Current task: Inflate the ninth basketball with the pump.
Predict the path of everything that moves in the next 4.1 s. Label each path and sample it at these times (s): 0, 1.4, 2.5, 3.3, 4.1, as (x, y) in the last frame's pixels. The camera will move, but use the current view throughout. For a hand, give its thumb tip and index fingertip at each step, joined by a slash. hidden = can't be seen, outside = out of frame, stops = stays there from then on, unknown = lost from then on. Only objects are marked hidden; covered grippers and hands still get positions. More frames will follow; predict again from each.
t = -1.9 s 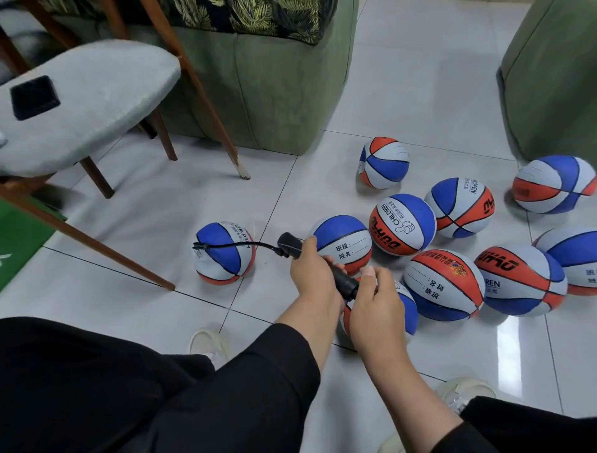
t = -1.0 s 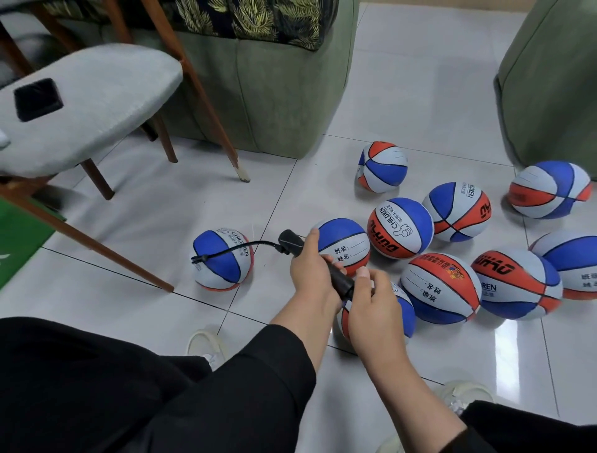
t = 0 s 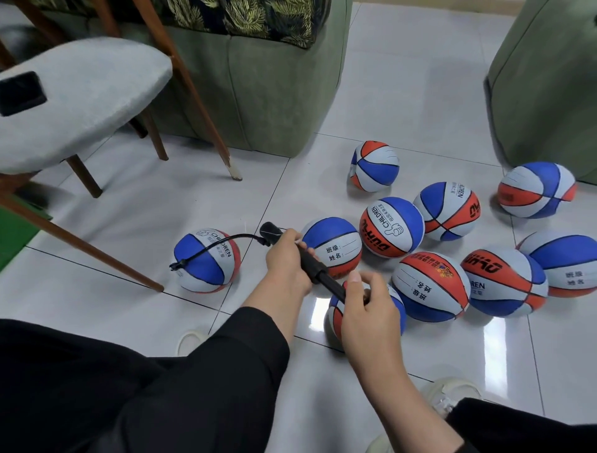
black hand pump: (310, 262) (313, 261) (320, 267) (323, 257) (325, 255)
left hand: (306, 239)/(302, 242) (304, 238)/(298, 233) (321, 253)/(317, 250) (324, 244)/(320, 242) (329, 241)/(325, 238)
right hand: (355, 272)/(347, 280) (365, 272)/(350, 283) (372, 271)/(359, 275) (365, 263)/(356, 267) (373, 262)/(360, 269)

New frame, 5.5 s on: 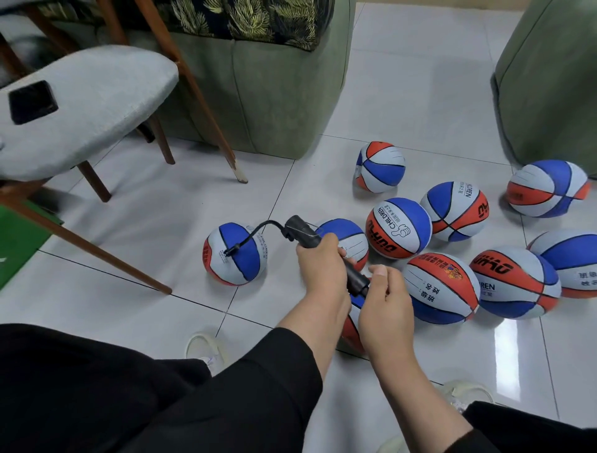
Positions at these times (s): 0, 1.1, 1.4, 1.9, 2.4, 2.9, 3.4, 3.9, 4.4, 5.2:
black hand pump: (330, 258) (322, 260) (329, 258) (325, 261) (332, 261) (328, 256) (319, 262) (328, 262) (327, 266) (332, 259)
left hand: (333, 245)/(327, 240) (312, 234)/(310, 233) (332, 246)/(329, 244) (319, 239)/(317, 239) (324, 238)/(321, 236) (331, 243)/(328, 241) (310, 236)/(308, 238) (328, 241)/(323, 242) (331, 249)/(327, 249) (339, 249)/(333, 245)

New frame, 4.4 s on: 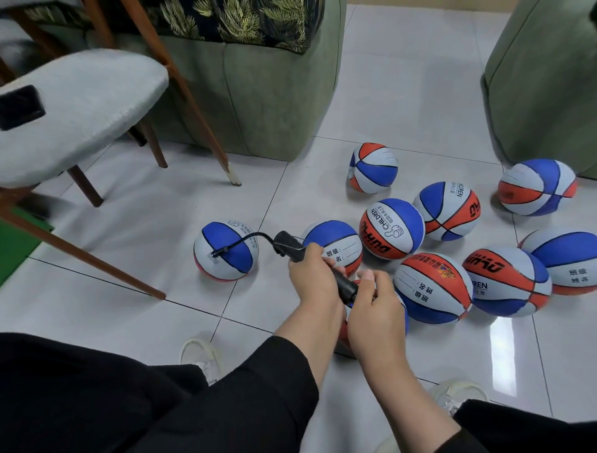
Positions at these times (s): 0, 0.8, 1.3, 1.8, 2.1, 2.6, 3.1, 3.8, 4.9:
black hand pump: (320, 268) (324, 262) (322, 263) (325, 262) (316, 253) (326, 252) (322, 262) (316, 261) (309, 259)
left hand: (324, 252)/(320, 251) (332, 251)/(326, 247) (321, 242)/(317, 242) (330, 247)/(321, 242) (309, 228)/(303, 227) (327, 235)/(320, 232) (324, 245)/(317, 243) (312, 239)/(308, 241) (317, 244)/(313, 244)
right hand: (369, 272)/(356, 281) (368, 269)/(356, 276) (370, 269)/(360, 276) (371, 270)/(359, 276) (372, 273)/(359, 279) (371, 260)/(359, 267) (376, 265)/(362, 270) (367, 268)/(356, 273) (348, 266)/(338, 272)

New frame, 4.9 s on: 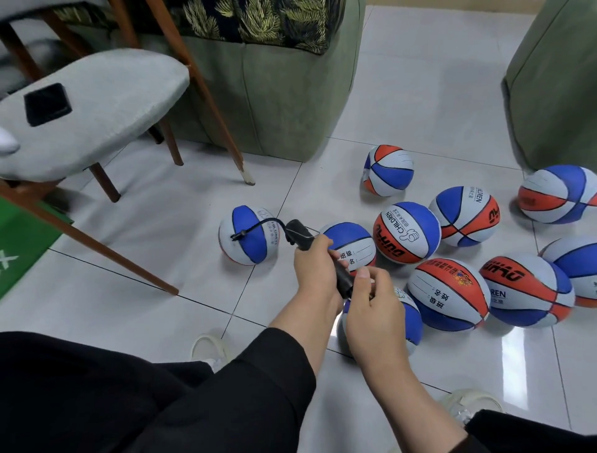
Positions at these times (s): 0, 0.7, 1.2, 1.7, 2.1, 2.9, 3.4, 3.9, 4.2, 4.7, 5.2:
black hand pump: (326, 261) (325, 266) (326, 267) (328, 266) (329, 270) (315, 260) (319, 261) (317, 265) (320, 260) (309, 257) (318, 256)
left hand: (333, 246)/(329, 246) (334, 254)/(330, 252) (322, 240)/(318, 243) (330, 245)/(326, 246) (322, 244)/(320, 245) (308, 229)/(306, 231) (327, 243)/(323, 246) (312, 235)/(309, 238) (327, 244)/(325, 246) (306, 226)/(302, 231) (323, 236)/(320, 238)
right hand: (366, 270)/(355, 276) (368, 276)/(355, 284) (371, 276)/(362, 283) (365, 274)/(357, 281) (380, 276)/(369, 281) (367, 276)/(359, 284) (348, 262)/(342, 267) (367, 281)/(360, 287) (360, 265)/(350, 269) (357, 278)/(351, 285) (355, 266)/(344, 271)

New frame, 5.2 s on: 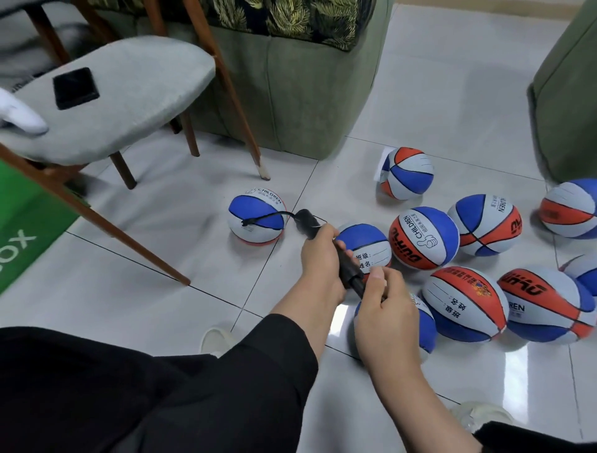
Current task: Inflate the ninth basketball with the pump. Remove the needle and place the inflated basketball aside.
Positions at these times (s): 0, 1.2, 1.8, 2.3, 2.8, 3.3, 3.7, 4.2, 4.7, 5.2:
black hand pump: (340, 257) (306, 247) (296, 228) (316, 215) (340, 183) (319, 205) (301, 217) (304, 220) (302, 211) (295, 204)
red, white and blue basketball: (257, 217) (226, 222) (226, 232) (250, 220) (285, 211) (268, 216) (255, 220) (248, 220) stops
left hand: (344, 236)/(341, 239) (231, 206)/(221, 203) (247, 259)/(233, 215) (271, 237)/(254, 204) (294, 198)/(262, 202) (293, 237)/(276, 206) (271, 247)/(259, 205) (268, 247)/(257, 207) (271, 245)/(257, 206) (269, 243)/(252, 203)
right hand: (379, 269)/(367, 274) (320, 231)/(322, 233) (299, 209)/(306, 210) (312, 192)/(317, 195) (346, 177)/(347, 176) (315, 209)/(315, 209) (287, 231)/(288, 223) (280, 228)/(284, 226) (276, 228)/(290, 225) (284, 212)/(297, 211)

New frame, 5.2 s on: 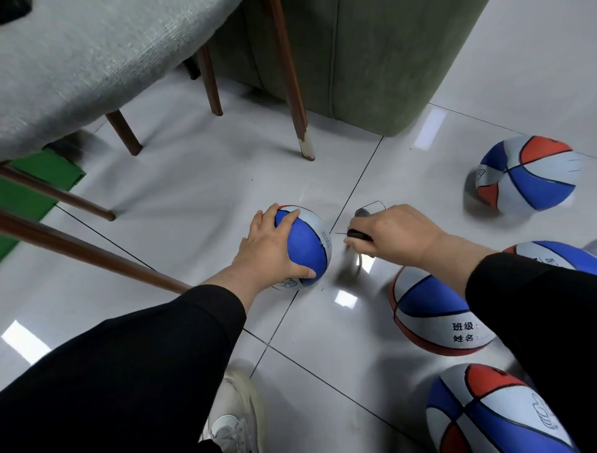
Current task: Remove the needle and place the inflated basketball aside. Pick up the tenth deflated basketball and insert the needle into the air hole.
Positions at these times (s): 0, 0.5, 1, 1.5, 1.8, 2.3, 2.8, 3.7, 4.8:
black hand pump: (364, 224) (452, 183) outside hidden outside outside outside outside outside
red, white and blue basketball: (292, 247) (306, 249) (539, 224) outside outside outside outside outside outside
deflated red, white and blue basketball: (527, 175) (527, 175) (527, 175) (527, 175) (527, 175) (527, 175) (527, 175) (524, 181) (510, 159)
left hand: (315, 273)/(294, 206) (332, 264)/(300, 204) outside/(466, 142) outside/(596, 155) outside outside outside (557, 202)/(547, 148) (521, 214)/(526, 135)
right hand: (346, 236)/(365, 235) (437, 178)/(445, 197) unknown

